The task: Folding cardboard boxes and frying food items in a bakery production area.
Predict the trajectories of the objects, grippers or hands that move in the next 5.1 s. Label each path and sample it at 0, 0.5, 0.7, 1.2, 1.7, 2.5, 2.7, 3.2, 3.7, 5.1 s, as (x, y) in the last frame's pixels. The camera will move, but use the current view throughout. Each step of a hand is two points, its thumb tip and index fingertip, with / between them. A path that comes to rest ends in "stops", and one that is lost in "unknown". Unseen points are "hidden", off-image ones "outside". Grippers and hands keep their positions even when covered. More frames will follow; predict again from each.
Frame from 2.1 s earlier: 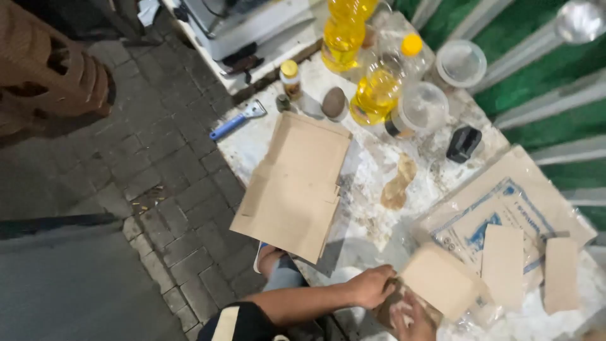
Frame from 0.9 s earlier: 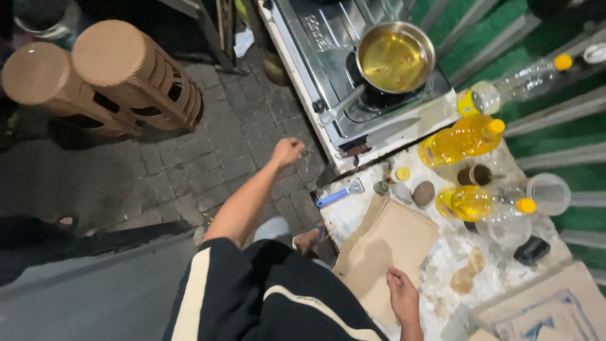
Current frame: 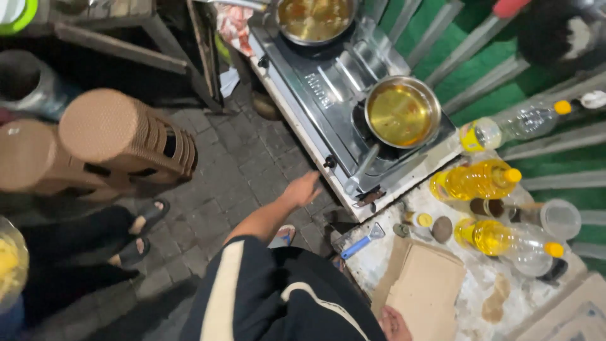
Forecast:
clear glass plate: hidden (48, 249) (48, 249) (135, 267) (196, 286) (416, 304) stops
metal tongs: hidden hidden (0, 248) (78, 277) (144, 262) (420, 276) stops
yellow breaded roll: hidden (39, 239) (39, 239) (136, 260) (200, 276) (411, 299) stops
yellow breaded roll: hidden (58, 250) (58, 250) (142, 275) (197, 291) (396, 296) stops
left hand: (321, 189)/(319, 173) (247, 238)/(240, 239) (234, 236)/(238, 233) (152, 294)/(155, 282) (210, 318)/(205, 314) (383, 306)/(384, 302) (380, 309)/(374, 304) outside/(189, 335) outside (371, 309)/(380, 295)
right hand: (384, 311)/(385, 306) (360, 275)/(356, 267) (332, 309)/(326, 302) outside/(333, 332) outside/(344, 336) outside outside (407, 334)/(402, 329) (420, 340)/(416, 334) outside

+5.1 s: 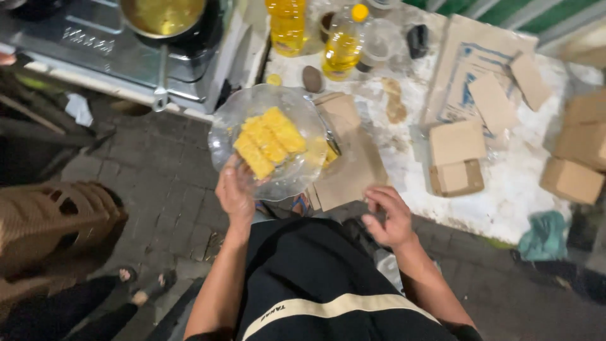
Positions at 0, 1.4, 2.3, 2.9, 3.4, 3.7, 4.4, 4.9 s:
clear glass plate: (269, 142) (398, 111) (387, 101) (387, 101) (387, 101) (387, 101) (394, 111) (428, 107)
metal tongs: (329, 133) (329, 133) (329, 133) (339, 124) (391, 140) (429, 132) (435, 133) (495, 151)
yellow breaded roll: (284, 130) (411, 115) (397, 107) (397, 107) (397, 107) (397, 107) (404, 113) (443, 111)
yellow breaded roll: (266, 140) (400, 109) (388, 101) (388, 101) (388, 101) (388, 101) (394, 107) (431, 102)
yellow breaded roll: (253, 156) (389, 104) (377, 97) (377, 97) (377, 97) (377, 97) (381, 105) (412, 102)
left hand: (230, 172)/(237, 157) (219, 284)/(221, 290) (230, 278)/(230, 277) (236, 296)/(239, 300) (228, 276)/(231, 276) (223, 255)/(225, 253) (223, 273)/(226, 274) (209, 253)/(214, 255)
right hand: (362, 210)/(366, 190) (410, 141)/(415, 130) (380, 129)/(373, 120) (346, 115)/(335, 111) (397, 140)/(389, 130) (419, 136)/(418, 138) (406, 129)/(416, 136) (450, 143)/(462, 154)

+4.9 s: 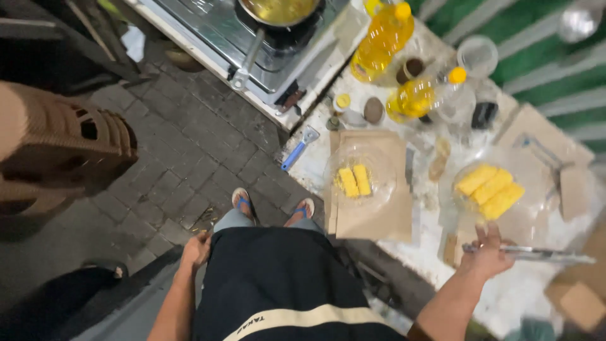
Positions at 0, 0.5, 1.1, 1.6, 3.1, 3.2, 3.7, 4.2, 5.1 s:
clear glass plate: (490, 191) (406, 218) (439, 249) (420, 230) (240, 179) (207, 166) (154, 53) (170, 0) outside
metal tongs: (528, 253) (444, 292) (476, 331) (458, 301) (328, 203) (296, 184) (247, 109) (205, 50) (194, 35)
yellow breaded roll: (502, 201) (416, 227) (448, 260) (432, 239) (249, 173) (218, 158) (170, 47) outside outside
yellow breaded roll: (491, 187) (410, 215) (442, 246) (423, 227) (245, 176) (212, 164) (159, 54) (176, 4) outside
yellow breaded roll: (476, 180) (395, 207) (425, 236) (406, 218) (226, 181) (193, 171) (145, 61) (161, 7) outside
left hand: (212, 235)/(214, 238) (243, 194)/(249, 190) (309, 214)/(327, 192) (353, 208)/(371, 193) (171, 162)/(205, 162) (162, 156)/(181, 152) (113, 43)/(132, 47) outside outside/(133, 0)
right hand: (488, 229)/(498, 244) (414, 261)/(422, 279) (438, 295)/(446, 313) (426, 274)/(434, 291) (289, 203)/(299, 212) (256, 186)/(267, 193) (231, 113)/(227, 125) (177, 48)/(201, 54) (157, 16)/(181, 30)

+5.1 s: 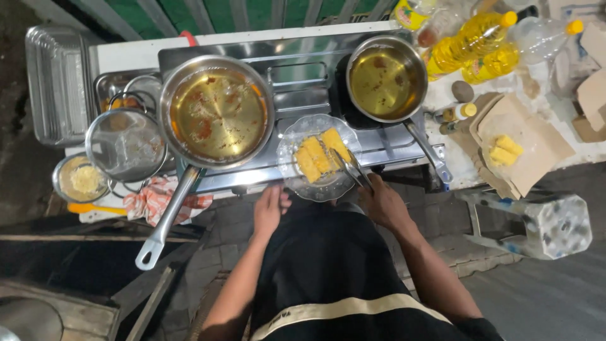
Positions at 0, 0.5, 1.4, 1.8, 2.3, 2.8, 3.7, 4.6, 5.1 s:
metal tongs: (353, 170) (427, 93) (428, 85) (423, 80) (447, 64) (352, 174) (362, 155) (415, 77) (346, 172)
yellow breaded roll: (335, 145) (408, 62) (400, 63) stops
yellow breaded roll: (318, 154) (318, 154) (318, 154) (318, 154) (318, 154) (318, 154) (332, 138) (375, 69) (377, 68)
left hand: (274, 187)/(284, 191) (265, 247)/(267, 252) (289, 255)/(291, 257) (285, 249)/(287, 249) (287, 257)/(286, 256) (277, 248)/(279, 250) (270, 254)/(268, 243) (284, 265)/(285, 254) (274, 247)/(275, 249)
right hand: (359, 188)/(368, 179) (443, 122)/(447, 120) (441, 100)/(448, 84) (434, 93)/(443, 84) (458, 93)/(465, 81) (368, 188)/(370, 176) (378, 167)/(376, 152) (426, 86)/(427, 76) (365, 189)/(365, 171)

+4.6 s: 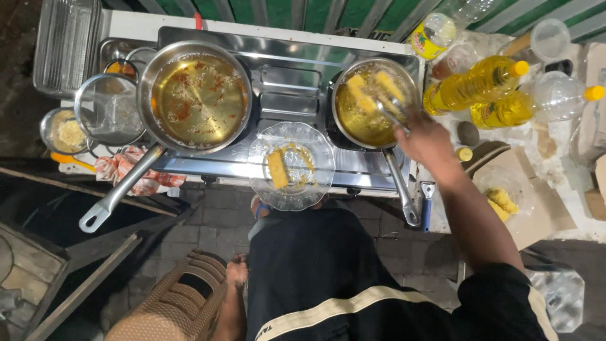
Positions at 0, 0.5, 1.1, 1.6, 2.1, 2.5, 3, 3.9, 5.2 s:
metal tongs: (392, 112) (303, 190) (323, 188) (419, 132) (456, 107) (458, 139) (488, 202) (540, 219) (261, 106)
yellow breaded roll: (277, 169) (277, 169) (302, 165) (378, 128) (374, 118) stops
yellow breaded roll: (505, 201) (505, 201) (505, 201) (505, 201) (505, 201) hidden hidden (506, 197) (237, 84)
left hand: (240, 265)/(245, 254) (235, 244)/(238, 247) (218, 233)/(219, 235) (245, 264)/(249, 239) (233, 236)/(236, 241) (215, 181)/(212, 186) (209, 180)/(213, 183) (319, 262)/(313, 267) (253, 287)/(258, 285)
right hand: (400, 124)/(405, 112) (316, 212)/(325, 194) (334, 207)/(338, 194) (440, 142)/(432, 124) (475, 130)/(475, 124) (466, 164)/(451, 164) (483, 243)/(468, 221) (548, 236)/(554, 220) (279, 118)/(289, 99)

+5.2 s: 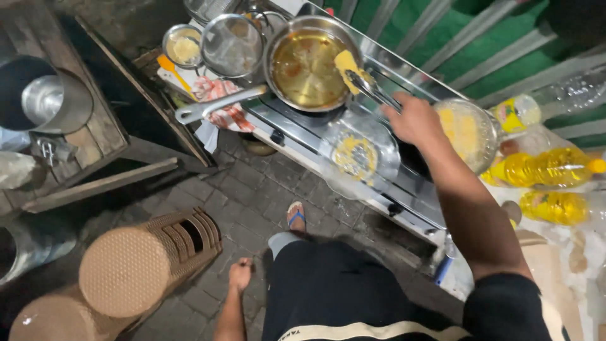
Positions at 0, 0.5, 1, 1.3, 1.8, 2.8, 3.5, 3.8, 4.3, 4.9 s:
metal tongs: (372, 92) (345, 35) outside (565, 327) (531, 315) (314, 83) (419, 82) (447, 184) (446, 289) (369, 168)
yellow breaded roll: (348, 71) (323, 56) stops
yellow breaded roll: (514, 294) (514, 294) (514, 294) (514, 294) (511, 288) (306, 67) stops
left hand: (251, 259)/(255, 261) (246, 266)/(251, 274) (264, 231)/(265, 229) (313, 235)/(317, 237) (321, 267)/(310, 270) (208, 261)/(213, 267) (226, 231)/(228, 233) (241, 217)/(234, 226) (314, 261)/(307, 262) (278, 315)/(282, 313)
right hand: (385, 107)/(395, 99) (350, 54)/(367, 48) outside outside (541, 336)/(545, 324) (323, 100)/(336, 92) (416, 96)/(403, 100) (456, 187)/(421, 173) (448, 284)/(445, 289) (373, 187)/(380, 177)

